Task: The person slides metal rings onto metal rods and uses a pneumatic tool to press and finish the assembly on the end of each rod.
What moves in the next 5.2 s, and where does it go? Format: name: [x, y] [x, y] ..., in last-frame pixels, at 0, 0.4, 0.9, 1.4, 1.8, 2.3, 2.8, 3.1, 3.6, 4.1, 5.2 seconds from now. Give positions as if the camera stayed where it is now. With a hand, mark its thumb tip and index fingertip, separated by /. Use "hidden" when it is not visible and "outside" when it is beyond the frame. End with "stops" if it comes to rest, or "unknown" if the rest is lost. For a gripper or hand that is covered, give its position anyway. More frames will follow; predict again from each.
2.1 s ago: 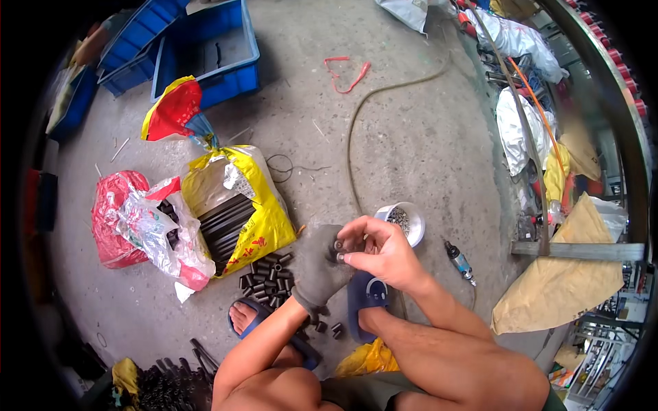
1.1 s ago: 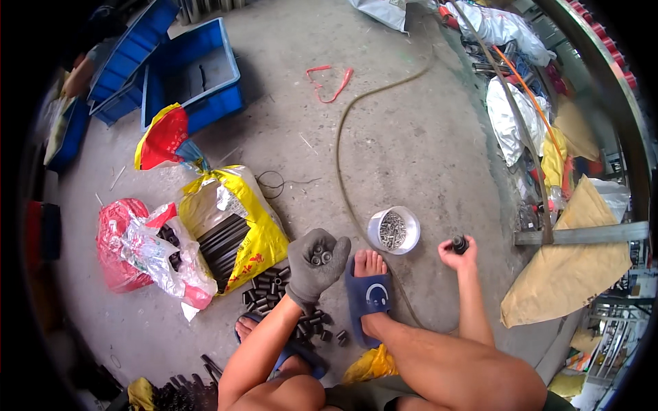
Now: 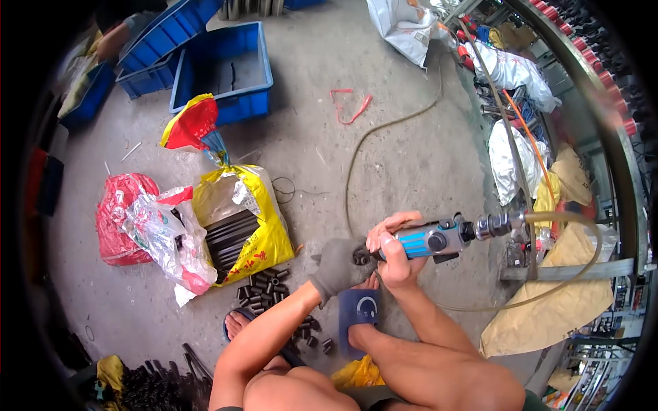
blue and silver pneumatic tool: [427, 241] [442, 255] [409, 257] [435, 252] [452, 248] [439, 213] [421, 296] [380, 405] [426, 289] [445, 286] [445, 286]
bundle of black rods with end rings: [360, 257] [355, 256] [343, 265] [357, 261] [367, 264] [327, 276] [145, 410] hidden hidden hidden hidden
left hand: [376, 261]/[365, 254] [371, 263]/[357, 259] [368, 270]/[356, 266] [378, 266]/[362, 263] [383, 272]/[378, 261] [368, 275]/[358, 269] [142, 394]/[139, 402] [139, 401]/[134, 405] [199, 325]/[184, 308] [252, 221]/[242, 217] [246, 207]/[238, 206]
right hand: [385, 235]/[392, 220] [393, 249]/[402, 225] [368, 256]/[372, 239] [398, 247]/[404, 224] [406, 255]/[411, 230] [411, 224]/[405, 197] unknown

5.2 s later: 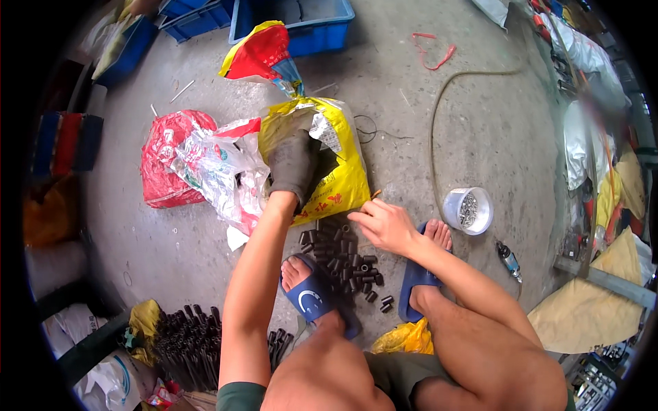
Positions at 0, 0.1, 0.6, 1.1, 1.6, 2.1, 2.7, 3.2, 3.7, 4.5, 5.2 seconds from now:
bundle of black metal rods: hidden hidden [311, 165] [286, 167] [396, 220] [404, 226] [413, 221] [411, 220] [421, 211] [421, 197] [411, 218]
black metal ring sleeve: hidden hidden [368, 220] [397, 206] [436, 218] [440, 226] [483, 213] hidden hidden [483, 205] [494, 222]
left hand: [319, 145]/[309, 143] [322, 150]/[310, 148] [328, 156]/[312, 150] [304, 156]/[312, 145] [407, 224]/[414, 206] [412, 229]/[420, 209] [416, 226]/[425, 204] [415, 224]/[426, 204] [419, 220]/[428, 200] [433, 215]/[438, 201] [417, 206]/[426, 213]
right hand: [360, 226]/[358, 217] [351, 230]/[351, 224] [368, 222]/[376, 217] [396, 212]/[399, 204] [433, 228]/[436, 209] [438, 232]/[441, 215] [481, 220]/[481, 213] [437, 230]/[436, 216] [441, 217]/[444, 209] [479, 208]/[478, 199] [504, 214]/[493, 210]

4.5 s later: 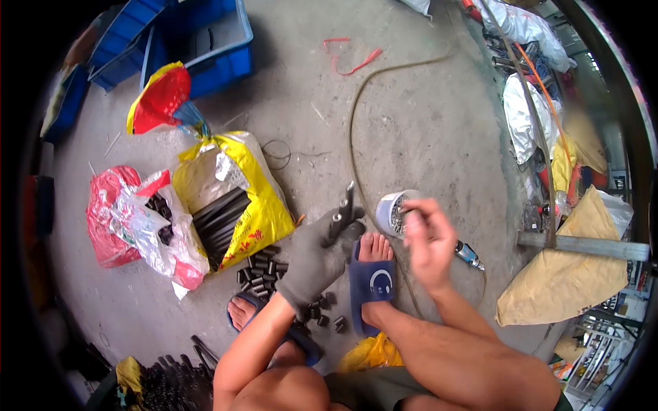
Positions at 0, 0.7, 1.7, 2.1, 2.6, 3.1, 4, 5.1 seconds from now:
bundle of black metal rods: [340, 218] [342, 237] [346, 260] [348, 282] [351, 215] [329, 229] [322, 206] [328, 223]
black metal ring sleeve: [409, 214] [430, 226] [410, 246] [400, 280] [446, 234] [436, 225] [418, 225] [397, 249]
left hand: [356, 234]/[361, 218] [346, 224]/[358, 228] [358, 260]/[365, 244] [353, 282]/[371, 246] [376, 226]/[390, 222] [337, 217]/[351, 223] [339, 214]/[351, 211] [349, 236]/[350, 243]
right hand: [406, 219]/[402, 209] [441, 216]/[428, 213] [420, 235]/[408, 231] [388, 289]/[397, 271] [454, 232]/[450, 224] [450, 215]/[438, 215] [428, 215]/[419, 223] [401, 227]/[394, 239]

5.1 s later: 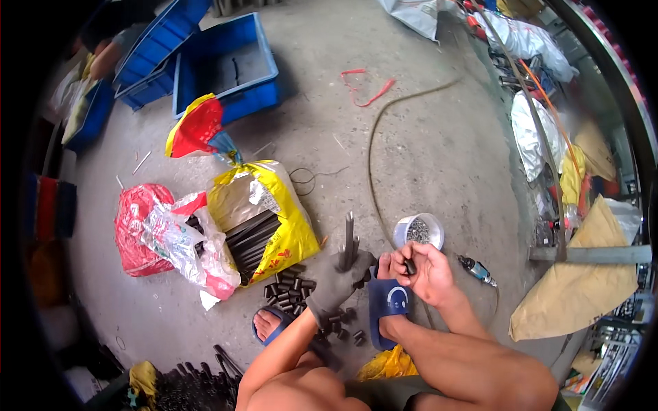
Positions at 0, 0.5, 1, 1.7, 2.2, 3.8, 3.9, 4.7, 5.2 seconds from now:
bundle of black metal rods: [349, 245] [339, 241] [321, 255] [302, 241] [342, 298] [347, 303] stops
single black metal rod: hidden [367, 269] [374, 236] [367, 236] hidden hidden hidden hidden [351, 271]
left hand: [367, 256]/[368, 262] [354, 256]/[350, 240] [332, 257]/[331, 249] [320, 235]/[328, 232] [361, 289]/[364, 259] [350, 312]/[360, 272] [349, 312]/[360, 272] [349, 314]/[359, 274] [341, 313]/[358, 278]
right hand: [412, 246]/[406, 257] [360, 264]/[373, 260] [358, 247]/[364, 259] [355, 257]/[364, 273] [370, 286]/[375, 261] [384, 299]/[389, 290] [384, 299]/[389, 290] [385, 293]/[385, 285] [384, 293]/[385, 284]

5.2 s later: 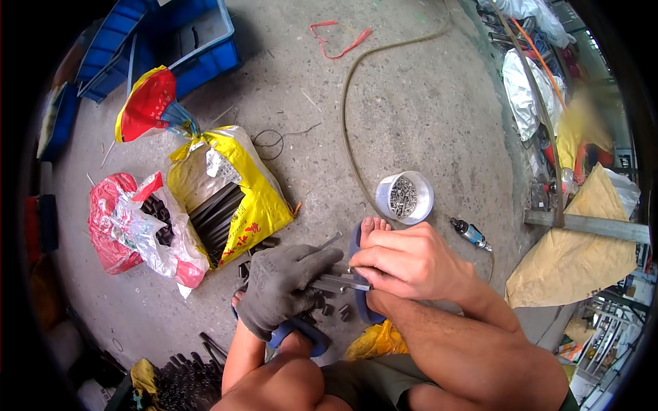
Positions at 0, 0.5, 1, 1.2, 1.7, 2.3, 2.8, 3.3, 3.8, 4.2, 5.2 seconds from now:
bundle of black metal rods: [323, 279] [324, 278] [323, 223] [310, 219] [296, 217] [321, 228] [313, 216] [323, 217] [329, 214] [324, 214] [326, 182]
black metal ring sleeve: hidden [396, 233] [376, 235] [368, 236] [353, 238] [337, 221] [330, 200] [341, 209] [347, 207] [347, 195] [346, 167]
black metal ring sleeve: hidden hidden hidden hidden hidden hidden hidden hidden [337, 258] [330, 214] [331, 171]
left hand: [318, 293]/[334, 252] [331, 289]/[343, 253] [334, 214]/[338, 200] [327, 211]/[330, 197] [315, 218]/[323, 205] [339, 229]/[338, 206] [327, 217]/[330, 206] [335, 207]/[339, 193] [337, 223]/[338, 193] [338, 218]/[342, 194] [335, 193]/[338, 177]
right hand: [364, 270]/[363, 260] [364, 248]/[358, 231] [392, 194]/[378, 204] [388, 195]/[376, 199] [352, 247]/[349, 223] [343, 226]/[344, 210] [334, 227]/[344, 213] [332, 295]/[332, 279] [342, 270]/[326, 243] [344, 217]/[337, 205] [324, 277]/[317, 273]

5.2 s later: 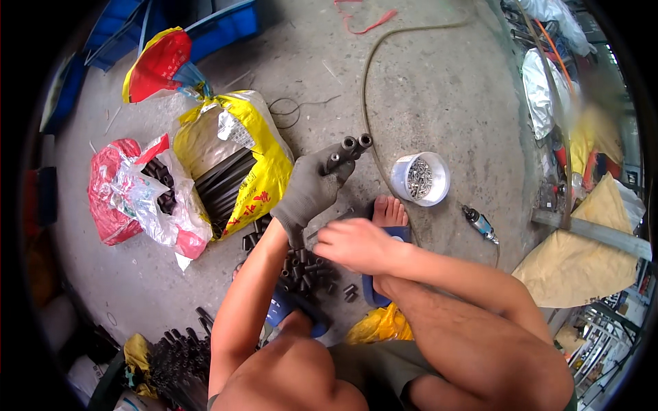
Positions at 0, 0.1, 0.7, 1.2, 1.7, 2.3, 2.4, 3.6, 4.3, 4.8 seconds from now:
bundle of black metal rods: [342, 155] [344, 155] [354, 165] [348, 181] [339, 183] [324, 187] [333, 189] [380, 195] [376, 194] [367, 200]
black metal ring sleeve: [365, 141] [369, 142] [382, 155] hidden hidden [332, 187] [342, 189] [387, 193] hidden hidden
black metal ring sleeve: [349, 144] [352, 144] [366, 157] hidden hidden [316, 184] [330, 180] [375, 188] [373, 188] hidden
black metal ring sleeve: hidden hidden [350, 230] [353, 180] [338, 189] [322, 198] [330, 197] [377, 202] [375, 203] hidden
small silver screws: hidden hidden hidden hidden hidden hidden hidden [404, 189] [387, 187] [368, 189]
left hand: [352, 167]/[356, 151] [351, 164]/[356, 151] [352, 175]/[362, 154] [361, 189]/[366, 168] [338, 180]/[340, 166] [366, 189]/[346, 150] [371, 181]/[357, 168] [398, 197]/[389, 153] [399, 199]/[387, 160] [390, 202]/[386, 175]
right hand: [333, 254]/[326, 250] [327, 250]/[324, 246] [353, 243]/[342, 218] [371, 187]/[364, 174] [340, 184]/[338, 169] [416, 180]/[416, 171] [407, 190]/[406, 181] [413, 190]/[405, 177] [393, 188]/[390, 179] [368, 194]/[375, 176]

